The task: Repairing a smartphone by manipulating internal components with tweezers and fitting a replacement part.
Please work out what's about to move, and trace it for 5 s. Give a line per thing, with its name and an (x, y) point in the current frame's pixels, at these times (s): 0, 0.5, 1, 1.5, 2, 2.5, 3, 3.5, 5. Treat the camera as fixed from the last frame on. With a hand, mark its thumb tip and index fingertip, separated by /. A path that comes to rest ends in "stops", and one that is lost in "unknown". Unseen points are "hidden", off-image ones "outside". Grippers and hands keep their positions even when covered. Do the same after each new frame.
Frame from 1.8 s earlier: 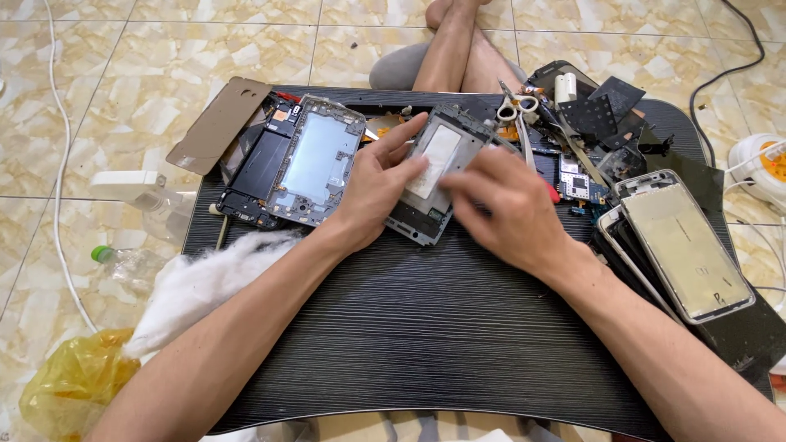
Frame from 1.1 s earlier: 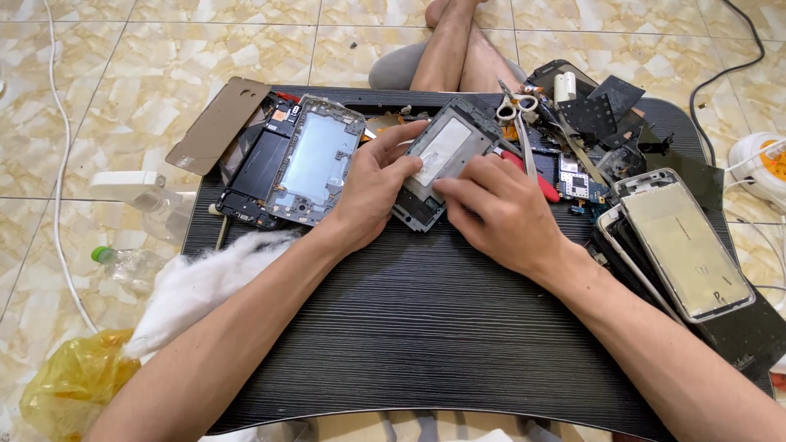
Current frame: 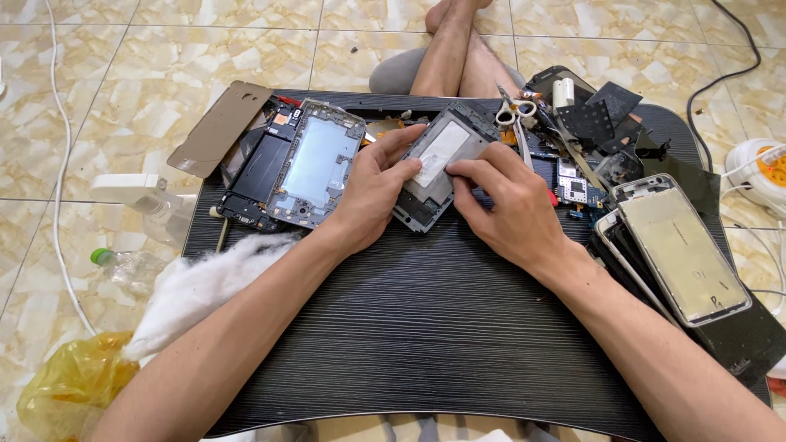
right hand: (460, 174)/(450, 167) (444, 193)/(437, 187) (443, 193)/(436, 188) (446, 193)/(438, 184) (452, 186)/(444, 180) (459, 176)/(451, 171) (458, 171)/(447, 167) (458, 172)/(448, 168) (451, 178)/(442, 162)

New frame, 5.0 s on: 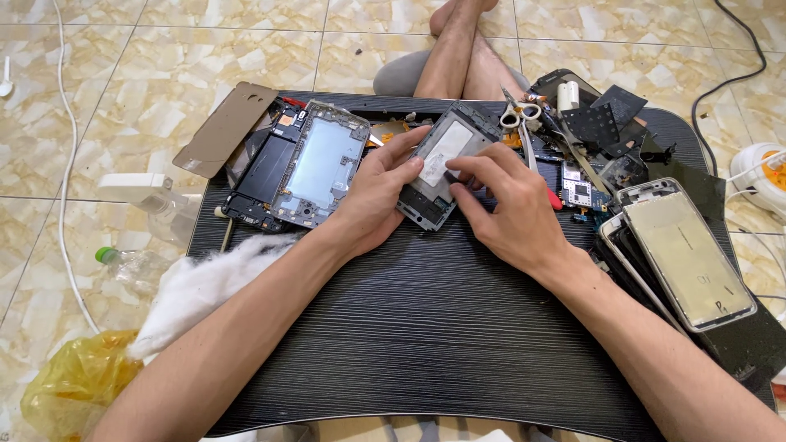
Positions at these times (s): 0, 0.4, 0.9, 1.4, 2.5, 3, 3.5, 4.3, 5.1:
right hand: (456, 180)/(448, 164) (474, 170)/(461, 156) (467, 176)/(459, 169) (458, 178)/(453, 176) (455, 179)/(448, 177) (454, 181)/(444, 178) (450, 189)/(441, 186) (450, 187)/(441, 189) (460, 180)/(451, 178)

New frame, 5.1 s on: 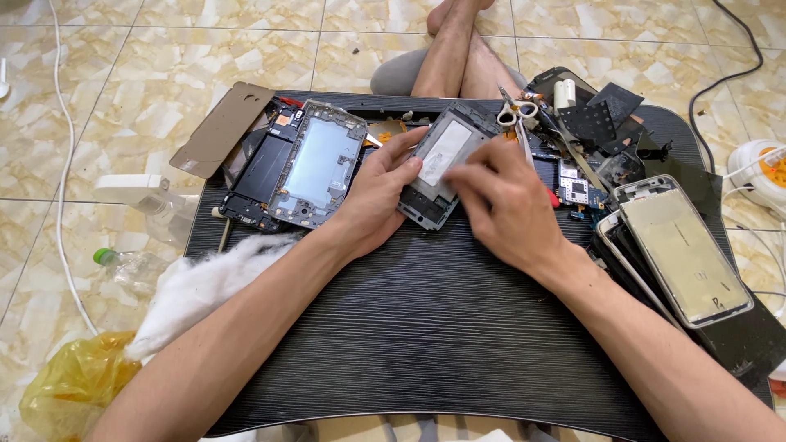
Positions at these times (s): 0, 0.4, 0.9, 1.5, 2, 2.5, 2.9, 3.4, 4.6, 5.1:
right hand: (457, 177)/(448, 175) (444, 188)/(437, 190) (448, 187)/(439, 191) (453, 180)/(446, 182) (452, 182)/(445, 184) (447, 185)/(438, 187) (457, 176)/(450, 178) (459, 174)/(452, 176) (452, 177)/(446, 177) (454, 177)/(444, 177)

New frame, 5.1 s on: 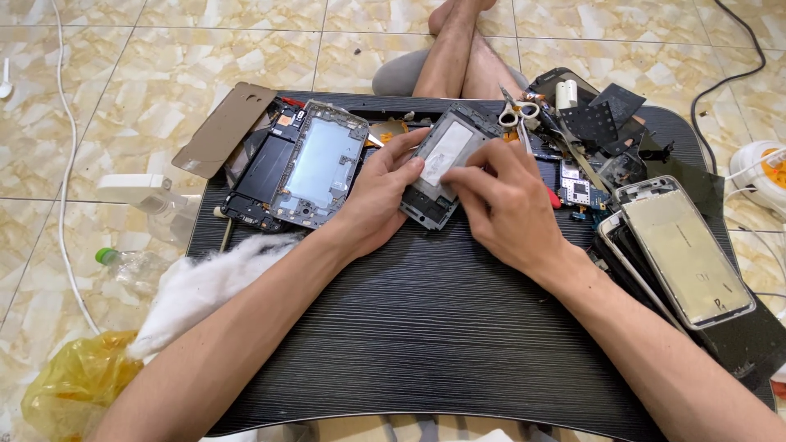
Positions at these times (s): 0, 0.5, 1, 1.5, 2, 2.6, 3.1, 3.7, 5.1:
gray phone midframe with white label: (447, 166) (447, 166) (447, 166) (446, 167) (446, 167) (448, 158) (436, 160) (426, 160) (417, 159)
left hand: (421, 158)/(429, 131) (420, 158)/(430, 131) (421, 159)/(428, 131) (420, 159)/(428, 131) (419, 158)/(427, 131) (423, 153)/(431, 129) (417, 141)/(423, 129) (419, 153)/(422, 134) (417, 155)/(418, 139)
right hand: (456, 177)/(446, 178) (458, 177)/(450, 176) (456, 179)/(443, 180) (457, 178)/(446, 180) (457, 180)/(446, 183) (471, 164)/(457, 162) (471, 164)/(460, 159) (448, 188)/(443, 183) (440, 197)/(431, 192)

